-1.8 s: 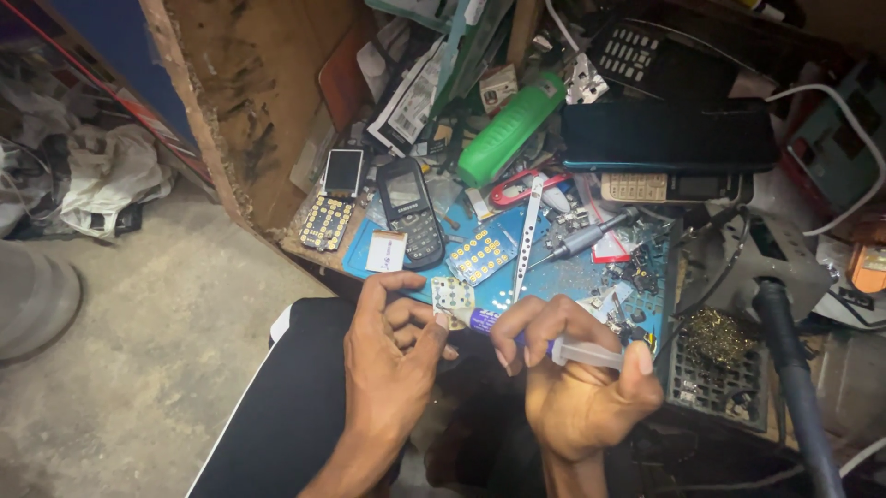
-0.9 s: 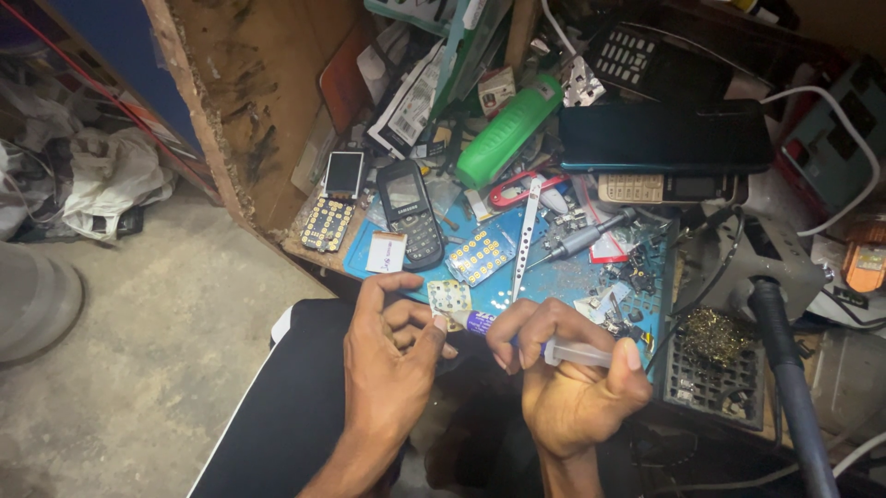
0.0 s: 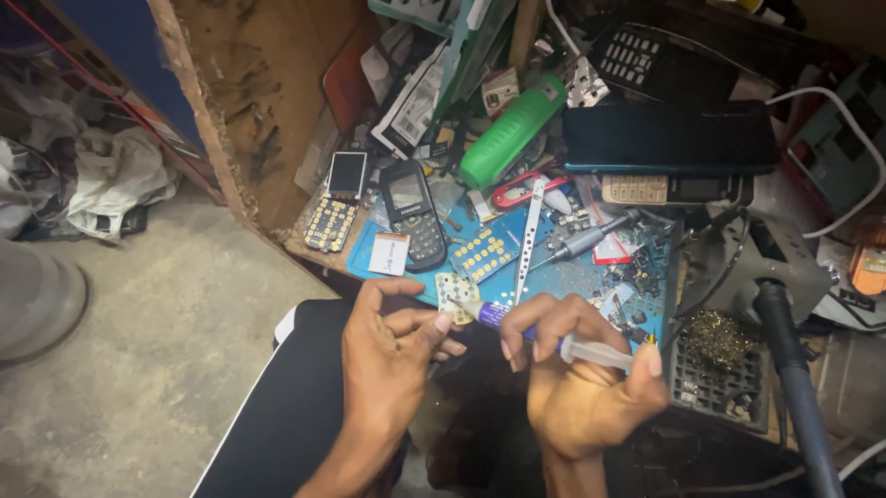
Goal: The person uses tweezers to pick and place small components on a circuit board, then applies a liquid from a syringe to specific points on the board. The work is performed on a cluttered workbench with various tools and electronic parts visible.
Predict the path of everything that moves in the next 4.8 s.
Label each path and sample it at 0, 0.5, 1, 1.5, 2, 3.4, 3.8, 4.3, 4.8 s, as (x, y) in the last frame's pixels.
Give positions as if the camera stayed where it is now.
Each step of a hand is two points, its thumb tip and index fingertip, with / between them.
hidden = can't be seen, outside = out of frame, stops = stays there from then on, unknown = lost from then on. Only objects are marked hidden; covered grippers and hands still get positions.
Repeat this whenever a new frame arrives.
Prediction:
syringe with purple label: (548, 339) (556, 337) (547, 342) (548, 346) (551, 343) (565, 348) stops
right hand: (660, 350)/(545, 361) (673, 346)/(553, 359) (659, 345)/(550, 360) (655, 344)/(551, 365) (664, 346)/(553, 371) (677, 352)/(570, 375) (673, 350)/(567, 367) (682, 351)/(572, 367) (690, 352)/(570, 365)

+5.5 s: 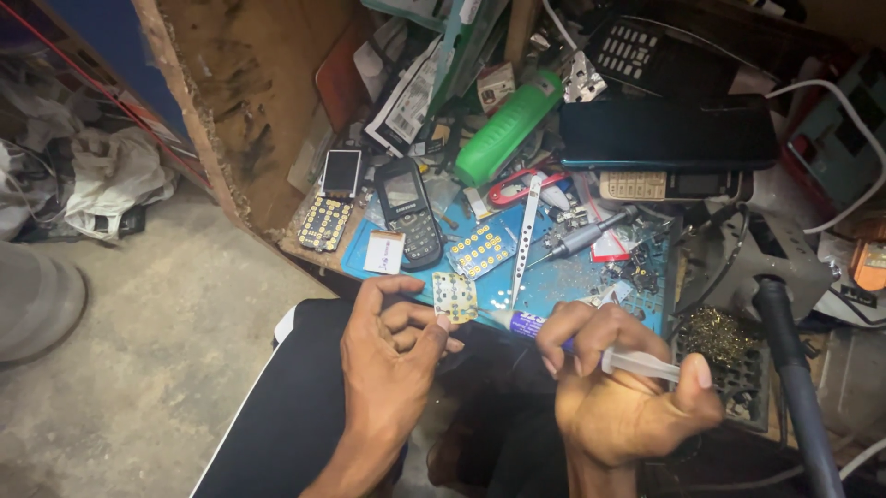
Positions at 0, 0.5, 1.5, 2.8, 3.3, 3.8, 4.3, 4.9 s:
syringe with purple label: (587, 349) (577, 348) (585, 348) (567, 354) (568, 350) (571, 349) (586, 355) (586, 352)
right hand: (710, 363)/(587, 377) (692, 355)/(577, 376) (711, 362)/(582, 371) (681, 357)/(567, 377) (689, 361)/(574, 375) (694, 359)/(576, 372) (709, 367)/(590, 380) (709, 361)/(589, 378)

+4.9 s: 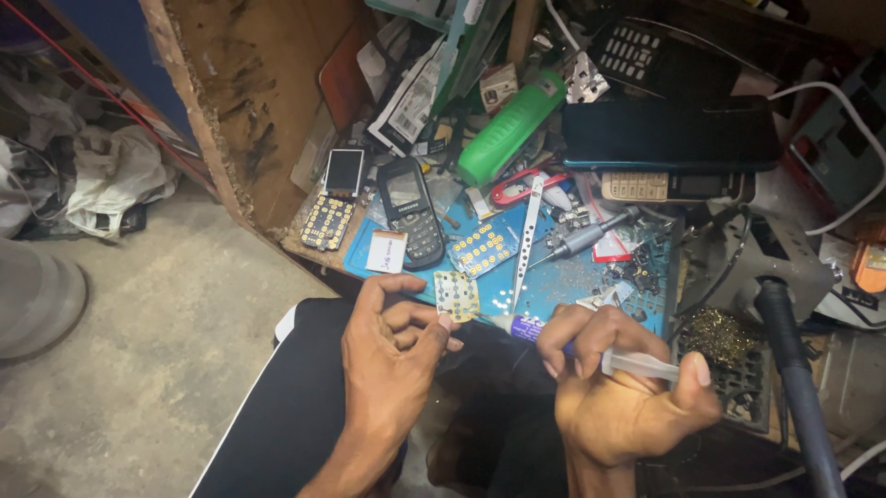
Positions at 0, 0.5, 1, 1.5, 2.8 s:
syringe with purple label: (587, 351) (582, 354) (589, 352) (585, 351) (560, 356)
right hand: (710, 360)/(589, 377) (706, 359)/(585, 380) (714, 359)/(591, 379) (706, 361)/(591, 377) (674, 357)/(564, 379)

